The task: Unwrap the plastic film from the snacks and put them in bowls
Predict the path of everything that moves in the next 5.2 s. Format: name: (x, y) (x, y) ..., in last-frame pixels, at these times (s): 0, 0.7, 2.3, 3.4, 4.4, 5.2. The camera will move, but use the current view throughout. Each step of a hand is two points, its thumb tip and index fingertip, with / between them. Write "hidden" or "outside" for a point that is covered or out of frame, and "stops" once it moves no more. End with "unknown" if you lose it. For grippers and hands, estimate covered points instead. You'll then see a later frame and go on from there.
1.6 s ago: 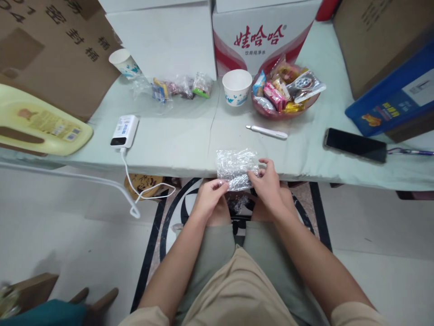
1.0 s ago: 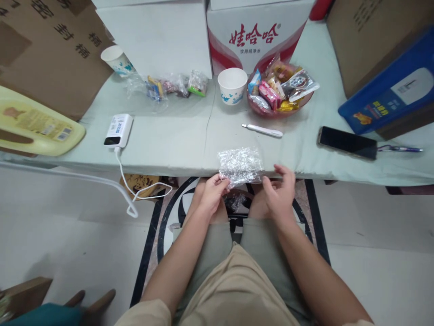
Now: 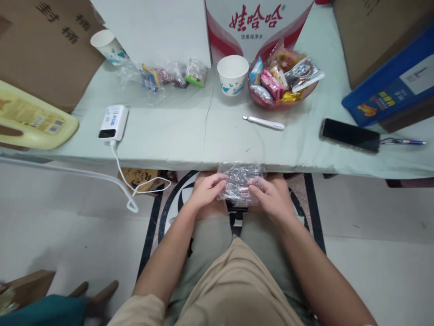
clear plastic film: (240, 181) (242, 196) (207, 132) hidden (232, 68) (232, 68)
green-edged cracker packet: (195, 73) (195, 73) (195, 73) (195, 73) (216, 117) (231, 134)
clear plastic film: (195, 70) (195, 70) (195, 70) (195, 70) (217, 113) (232, 132)
left hand: (230, 183)/(230, 182) (231, 201)/(232, 183) (210, 132)/(205, 136) unknown
right hand: (246, 185)/(247, 186) (252, 193)/(259, 177) (270, 151)/(265, 148) (265, 146)/(259, 141) (265, 147)/(260, 141) (274, 132)/(265, 125)

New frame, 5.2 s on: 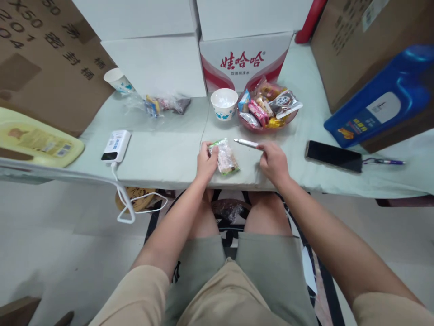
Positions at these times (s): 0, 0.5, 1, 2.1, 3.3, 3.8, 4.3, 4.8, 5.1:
green-edged cracker packet: (224, 157) (227, 157) (229, 153) (229, 156) (239, 165) (230, 166) (233, 166) (230, 170) (234, 169)
clear plastic film: (225, 155) (228, 154) (229, 151) (228, 152) (239, 160) (230, 164) (234, 165) (230, 170) (233, 169)
white utility knife: (251, 144) (240, 152) (237, 157) (272, 145) stops
left hand: (218, 147)/(215, 147) (219, 146)/(217, 148) (225, 150)/(219, 144) (221, 152)/(217, 140) (230, 135)/(229, 136) (234, 164)/(226, 161) (222, 165)/(222, 162) (229, 166)/(227, 162) (231, 163)/(232, 164)
right hand: (263, 154)/(255, 148) (240, 153)/(235, 155) (244, 165)/(238, 174) (243, 171)/(237, 161) (247, 171)/(248, 174) (240, 169)/(240, 169) (253, 168)/(254, 168) (236, 167)/(236, 163) (245, 157)/(243, 157)

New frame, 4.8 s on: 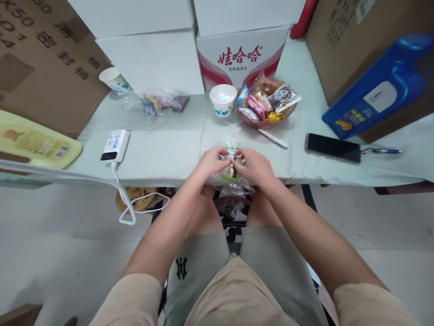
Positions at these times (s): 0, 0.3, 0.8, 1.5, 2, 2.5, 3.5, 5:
green-edged cracker packet: (231, 164) (235, 163) (233, 164) (235, 164) (234, 158) (250, 139) (288, 95) (274, 94)
clear plastic film: (231, 164) (234, 163) (235, 168) (234, 168) (234, 156) (230, 160) (221, 153) (224, 157)
left hand: (230, 160)/(228, 157) (232, 157)/(233, 158) (228, 159)/(231, 159) (228, 153)/(225, 153) (215, 150)/(208, 146) (229, 145)/(225, 147) (199, 152)/(198, 158) (199, 148)/(195, 141)
right hand: (237, 161)/(237, 157) (246, 151)/(245, 151) (231, 152)/(233, 149) (238, 150)/(240, 146) (254, 142)/(258, 131) unknown

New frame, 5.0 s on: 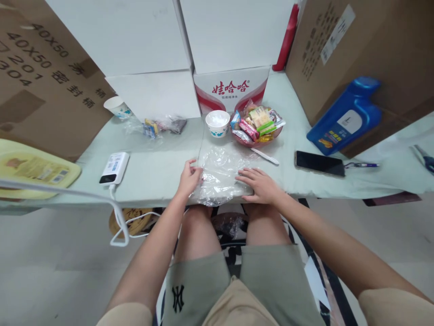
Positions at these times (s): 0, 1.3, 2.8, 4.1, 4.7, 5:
clear plastic film: (222, 176) (227, 180) (228, 184) (232, 203) (234, 200) (230, 190)
left hand: (198, 168)/(194, 162) (198, 190)/(194, 196) (222, 187)/(212, 177) (210, 183)/(211, 186) (224, 196)/(224, 187) (222, 191)/(217, 181)
right hand: (244, 196)/(236, 178) (257, 196)/(263, 171) (237, 194)/(234, 165) (250, 197)/(241, 203) (242, 193)/(244, 178) (238, 190)/(244, 175)

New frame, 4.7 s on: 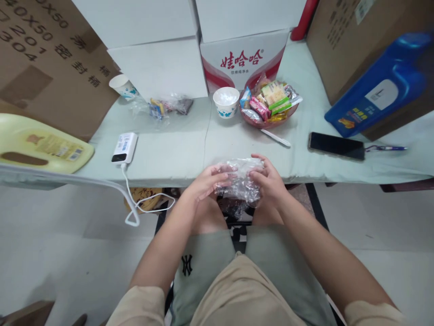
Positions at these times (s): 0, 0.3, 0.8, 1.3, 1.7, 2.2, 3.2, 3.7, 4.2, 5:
clear plastic film: (239, 179) (236, 169) (239, 156) (235, 155) (237, 153) (236, 150) hidden hidden hidden (223, 101)
film-wrapped dark brown snack: (183, 105) (183, 105) (183, 105) (183, 105) (183, 105) (183, 105) (183, 105) (183, 105) (183, 105) (194, 131)
left hand: (230, 174)/(229, 167) (227, 168)/(222, 160) (236, 158)/(231, 149) (224, 153)/(224, 143) (219, 143)/(222, 143) (224, 151)/(217, 135) (234, 139)/(234, 135) (218, 134)/(219, 136) (210, 135)/(212, 137) (175, 131)/(176, 133)
right hand: (248, 172)/(250, 158) (244, 169)/(251, 155) (246, 158)/(246, 159) (246, 148)/(247, 147) (252, 147)/(250, 148) (246, 154)/(253, 142) unknown

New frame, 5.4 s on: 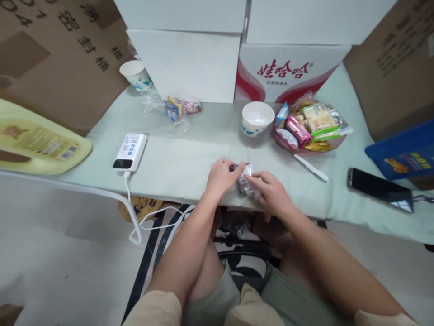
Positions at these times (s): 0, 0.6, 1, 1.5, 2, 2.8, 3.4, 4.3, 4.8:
film-wrapped dark brown snack: (245, 179) (257, 162) (268, 174) (272, 176) (268, 176) (267, 177) (272, 173) stops
left hand: (241, 164)/(235, 168) (259, 164)/(252, 149) (274, 180)/(269, 159) (189, 266)/(182, 259) outside/(182, 308) unknown
right hand: (258, 190)/(242, 177) (271, 180)/(261, 179) (268, 176)/(271, 160) (274, 178)/(274, 165) (271, 177)/(271, 165) (270, 177)/(270, 164) (274, 175)/(274, 163) stops

